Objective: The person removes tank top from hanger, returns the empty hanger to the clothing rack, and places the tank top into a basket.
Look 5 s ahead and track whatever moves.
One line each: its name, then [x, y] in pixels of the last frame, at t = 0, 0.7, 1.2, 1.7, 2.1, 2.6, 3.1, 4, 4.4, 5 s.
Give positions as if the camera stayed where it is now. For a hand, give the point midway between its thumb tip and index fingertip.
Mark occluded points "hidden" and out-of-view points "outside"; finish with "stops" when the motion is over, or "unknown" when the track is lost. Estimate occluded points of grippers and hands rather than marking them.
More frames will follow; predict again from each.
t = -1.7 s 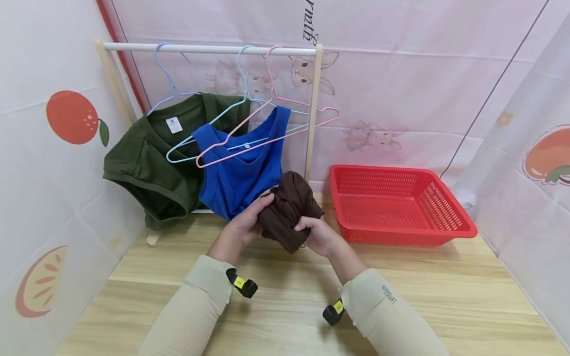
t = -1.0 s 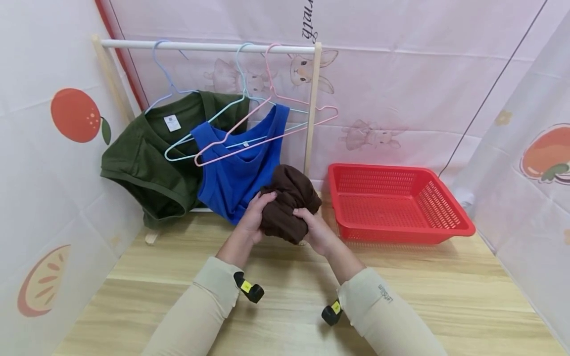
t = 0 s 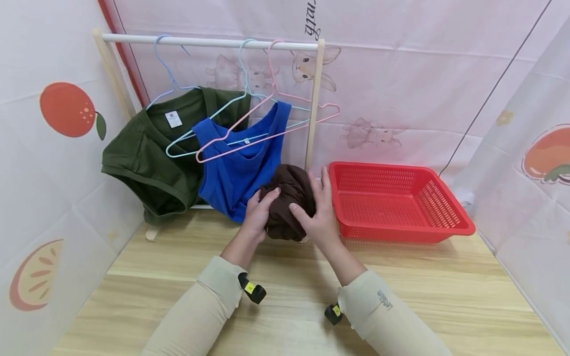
brown tank top: [289, 202] [290, 213] [293, 212] [295, 210] [302, 204] [320, 194] [341, 189] [368, 186] [357, 193] [356, 198]
left hand: [275, 187] [285, 195] [287, 194] [285, 188] [288, 188] [295, 193] [310, 194] [348, 213] [346, 224] [346, 211]
right hand: [296, 187] [285, 197] [286, 200] [289, 198] [299, 191] [320, 180] [343, 175] [372, 172] [361, 182] [351, 195]

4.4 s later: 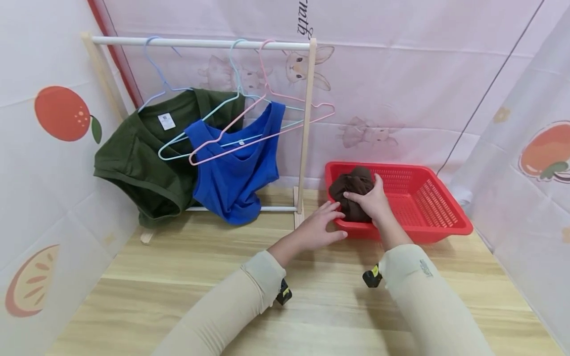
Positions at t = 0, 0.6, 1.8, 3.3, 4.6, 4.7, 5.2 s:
left hand: [341, 225] [342, 211] [343, 219] [341, 221] [343, 219] [343, 219] [345, 211]
right hand: [357, 182] [347, 195] stops

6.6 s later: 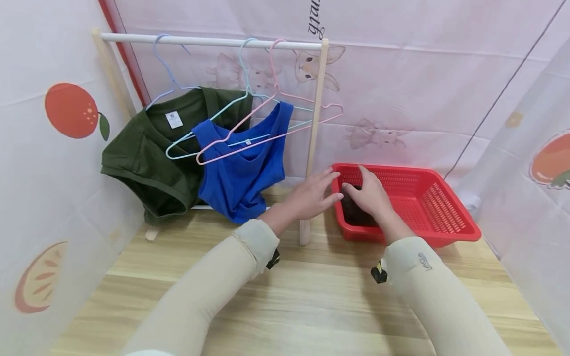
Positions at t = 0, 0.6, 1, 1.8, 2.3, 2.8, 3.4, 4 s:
right hand: [348, 175] [326, 158] [311, 139] [306, 131] stops

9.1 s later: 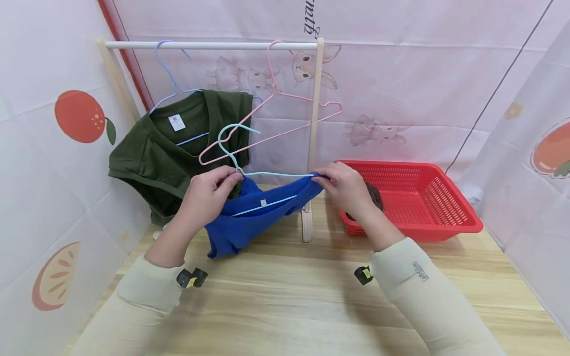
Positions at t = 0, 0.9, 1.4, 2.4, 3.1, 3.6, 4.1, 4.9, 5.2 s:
blue tank top: [256, 212] [268, 209] [265, 208] [269, 209] [271, 214] [270, 216] [272, 219] [274, 215] [276, 216]
light teal hanger: [249, 184] [254, 180] [252, 179] [258, 178] [266, 177] [273, 176] [279, 171] [284, 161] [286, 161]
left hand: [237, 176] [238, 177] [234, 177] [243, 174] [252, 173] [259, 170] [265, 165] [268, 156] [273, 156]
right hand: [309, 176] [329, 166] [327, 166] [335, 163] [322, 171] [308, 182] [298, 193] [280, 206] [279, 205]

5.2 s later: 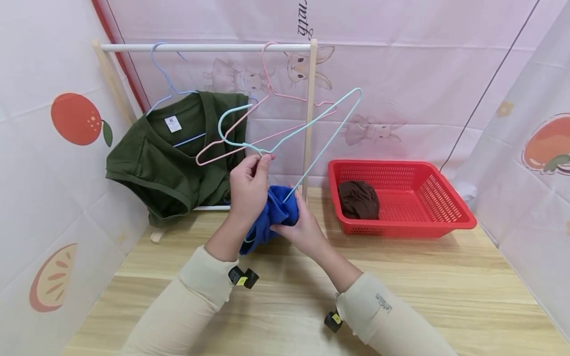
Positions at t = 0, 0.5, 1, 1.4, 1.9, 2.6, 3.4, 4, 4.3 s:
blue tank top: [272, 215] [269, 218] [269, 216] [268, 212] [268, 219] [267, 224] [265, 229] stops
light teal hanger: [281, 160] [279, 157] [277, 153] [273, 148] [271, 147] [259, 137] [254, 130] [245, 119] [232, 120]
left hand: [268, 156] [266, 152] [260, 149] [254, 145] [253, 146] [239, 138] [234, 132] [224, 125] [209, 122]
right hand: [275, 204] [277, 210] [278, 209] [281, 207] [282, 207] [278, 214] [270, 221] [273, 232] [272, 230]

